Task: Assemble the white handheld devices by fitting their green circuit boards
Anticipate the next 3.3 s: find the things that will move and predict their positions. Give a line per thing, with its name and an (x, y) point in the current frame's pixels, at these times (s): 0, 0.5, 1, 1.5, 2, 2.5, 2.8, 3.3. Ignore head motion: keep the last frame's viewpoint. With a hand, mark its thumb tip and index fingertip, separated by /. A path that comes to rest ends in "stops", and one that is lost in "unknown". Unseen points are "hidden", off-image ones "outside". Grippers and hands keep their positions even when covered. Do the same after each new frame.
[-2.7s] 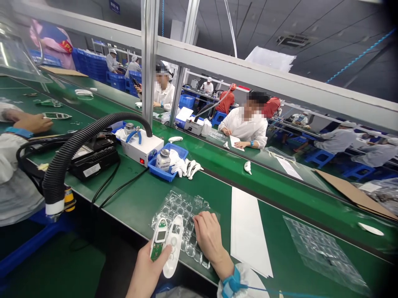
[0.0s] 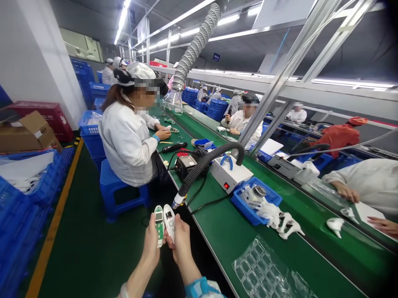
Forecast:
white device body with green circuit board: (159, 226) (172, 252) (195, 280) (206, 288) (210, 280) (213, 273) (205, 275) (200, 294)
white device front cover with buttons: (170, 224) (188, 257) outside outside outside (234, 292) (225, 293) outside
white wiping cloth: (269, 212) (269, 212) (269, 212) (269, 212) (269, 212) (271, 210) (281, 231) (219, 284)
left hand: (157, 213)/(166, 224) (170, 237)/(179, 256) (193, 257)/(206, 272) (207, 263)/(219, 279) unknown
right hand: (177, 212)/(169, 227) (196, 245)/(181, 260) outside outside unknown

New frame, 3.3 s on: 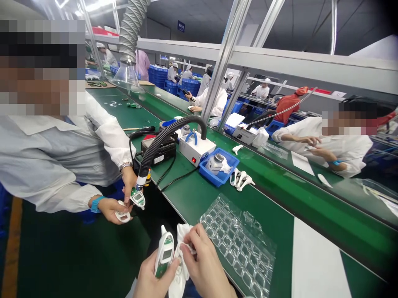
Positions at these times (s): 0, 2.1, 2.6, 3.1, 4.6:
white device body with green circuit board: (164, 253) hidden (198, 240) (228, 246) outside
white device front cover with buttons: (178, 274) hidden (219, 258) (245, 272) outside
white wiping cloth: (183, 240) (248, 159) (229, 166) stops
right hand: (187, 245)/(185, 251) (253, 167)/(251, 160) (239, 258)/(221, 243) (251, 279)/(238, 256) outside

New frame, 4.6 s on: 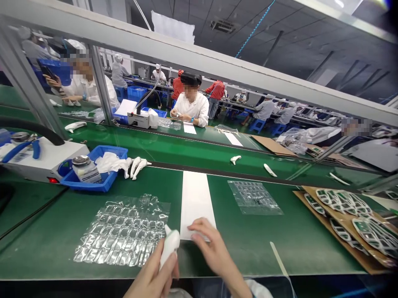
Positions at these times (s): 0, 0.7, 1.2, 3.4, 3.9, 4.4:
white device body with green circuit board: (169, 248) (182, 221) (183, 220) hidden hidden hidden
white device front cover with buttons: (173, 248) (185, 220) (186, 220) hidden hidden hidden
left hand: (178, 243)/(183, 240) (189, 214)/(190, 218) (188, 214)/(190, 220) unknown
right hand: (191, 237)/(185, 233) (200, 229)/(197, 232) (204, 224)/(206, 230) unknown

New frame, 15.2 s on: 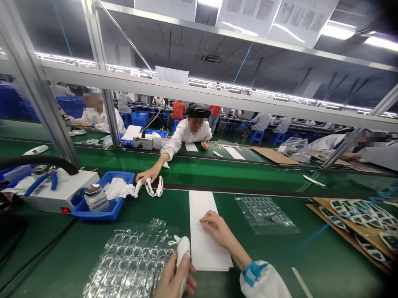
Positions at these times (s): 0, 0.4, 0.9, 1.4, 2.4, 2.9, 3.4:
white device body with green circuit board: hidden (190, 249) (181, 264) (171, 272) (168, 267) (175, 178) (164, 167)
white device front cover with buttons: hidden (194, 249) (184, 263) (174, 271) (170, 268) (175, 176) (164, 166)
right hand: (203, 225)/(199, 225) (204, 226)/(203, 228) (190, 243)/(193, 250) (180, 247)/(179, 256) (176, 246)/(174, 248) (179, 184)/(178, 182) (170, 237)/(168, 242)

